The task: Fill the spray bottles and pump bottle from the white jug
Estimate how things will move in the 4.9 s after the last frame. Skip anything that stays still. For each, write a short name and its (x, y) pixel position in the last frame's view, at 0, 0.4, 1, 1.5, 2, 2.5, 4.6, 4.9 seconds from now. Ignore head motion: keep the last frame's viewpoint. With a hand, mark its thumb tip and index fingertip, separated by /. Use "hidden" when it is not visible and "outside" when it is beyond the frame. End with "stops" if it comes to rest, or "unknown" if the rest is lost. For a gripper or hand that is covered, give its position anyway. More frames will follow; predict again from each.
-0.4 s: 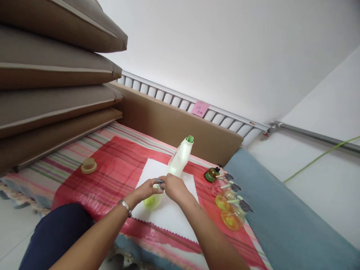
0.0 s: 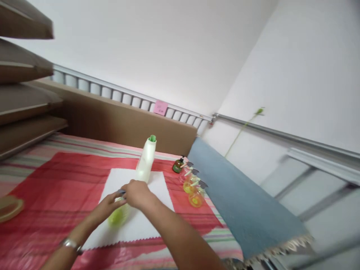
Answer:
clear yellow-green spray bottle: (118, 214) (118, 215) (120, 214) (121, 215) (118, 216) (119, 214) (212, 211) (210, 212)
gray trigger spray head with tube: (121, 195) (118, 197) (122, 194) (121, 195) (120, 194) (123, 192) (220, 195) (216, 196)
right hand: (124, 199)/(124, 194) (122, 204)/(121, 197) (125, 198)/(125, 194) (120, 199)/(124, 194) (119, 197)/(123, 193) (121, 197)/(125, 193) (221, 197)/(221, 194) (216, 197)/(217, 194)

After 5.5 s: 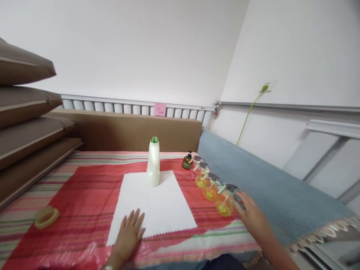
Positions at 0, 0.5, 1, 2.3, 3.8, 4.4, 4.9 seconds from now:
left hand: (142, 227)/(144, 214) (141, 228)/(144, 214) (140, 228)/(141, 213) (113, 182)/(117, 191) (115, 187)/(107, 173) (115, 192)/(110, 177) (118, 194)/(117, 179)
right hand: (232, 201)/(230, 191) (171, 228)/(172, 213) (173, 228)/(172, 213) (142, 179)/(136, 188) (148, 187)/(156, 168) (155, 190)/(161, 171) (155, 193)/(161, 174)

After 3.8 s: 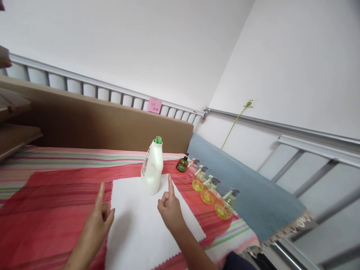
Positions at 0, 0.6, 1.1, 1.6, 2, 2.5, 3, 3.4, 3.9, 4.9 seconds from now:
white jug with green spout: (153, 167) (153, 167) (153, 167) (153, 167) (153, 167) (152, 167) (151, 183) (170, 185) (173, 186) (173, 178)
left hand: (116, 206)/(100, 186) (110, 211)/(101, 189) (114, 213)/(110, 191) (121, 215)/(120, 202) (123, 225)/(125, 208) (120, 247)/(127, 220) (115, 225)/(117, 210) (114, 219)/(116, 208) (138, 208)/(135, 197) (129, 202)/(126, 193)
right hand: (162, 201)/(170, 177) (166, 203)/(171, 178) (166, 207)/(170, 181) (199, 213)/(196, 207) (163, 178)/(166, 172) (154, 171)/(154, 171) (149, 193)/(151, 191) (167, 200)/(168, 196) (172, 198)/(173, 197) (168, 195)/(168, 194)

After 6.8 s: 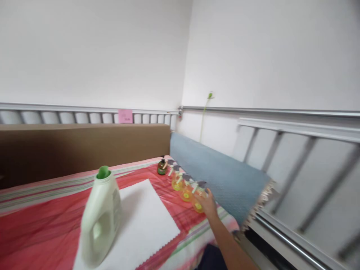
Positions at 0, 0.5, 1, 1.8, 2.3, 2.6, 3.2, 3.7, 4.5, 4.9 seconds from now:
clear yellow-green spray bottle: (199, 201) (197, 204) (195, 207) outside (133, 267) (132, 268) (130, 269) outside (128, 269) (129, 269)
gray trigger spray head with tube: (201, 185) (200, 186) (200, 187) (123, 234) (113, 226) (102, 239) (95, 244) (88, 248) (92, 241) (79, 250)

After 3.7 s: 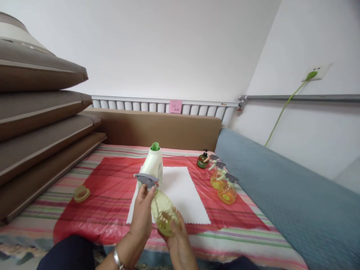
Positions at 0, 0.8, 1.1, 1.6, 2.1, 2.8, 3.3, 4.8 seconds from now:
clear yellow-green spray bottle: (165, 214) (165, 212) (165, 213) (176, 212) (180, 220) (190, 214) (216, 202) (212, 168)
gray trigger spray head with tube: (147, 181) (149, 179) (143, 179) (110, 170) (118, 185) (125, 189) stops
white jug with green spout: (152, 164) (152, 164) (152, 164) (152, 164) (152, 164) (153, 171) (164, 175) (165, 181)
left hand: (154, 188)/(154, 181) (156, 188)/(154, 181) (154, 184)/(151, 177) (122, 171)/(120, 168) (128, 187)/(126, 189) (148, 178)/(144, 172) (149, 172)/(151, 169) (161, 174)/(165, 174)
right hand: (173, 218)/(174, 206) (174, 217)/(174, 206) (173, 217)/(174, 206) (186, 219)/(180, 214) (190, 225)/(184, 219) (204, 220)/(192, 216) (232, 207)/(222, 198) (211, 170)/(216, 156)

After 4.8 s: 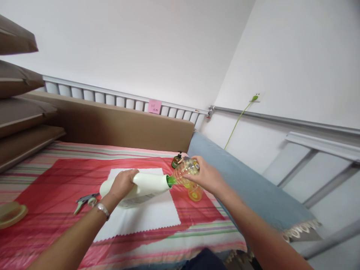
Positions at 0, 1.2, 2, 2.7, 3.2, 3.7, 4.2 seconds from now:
clear yellow-green spray bottle: (186, 172) (175, 176) (193, 194) (179, 219) (166, 223) (148, 228) (125, 235)
gray trigger spray head with tube: (87, 201) (87, 201) (87, 201) (87, 201) (92, 197) (66, 191) (63, 190)
white jug with green spout: (138, 188) (140, 191) (127, 180) stops
left hand: (133, 179)/(138, 178) (135, 183)/(142, 182) (116, 174)/(117, 171) (111, 189)/(107, 182) (98, 194)/(93, 201) (73, 190)/(77, 196) (71, 191)/(72, 193)
right hand: (185, 174)/(189, 159) (178, 188)/(168, 170) (204, 196)/(198, 190) (191, 217)/(183, 212) unknown

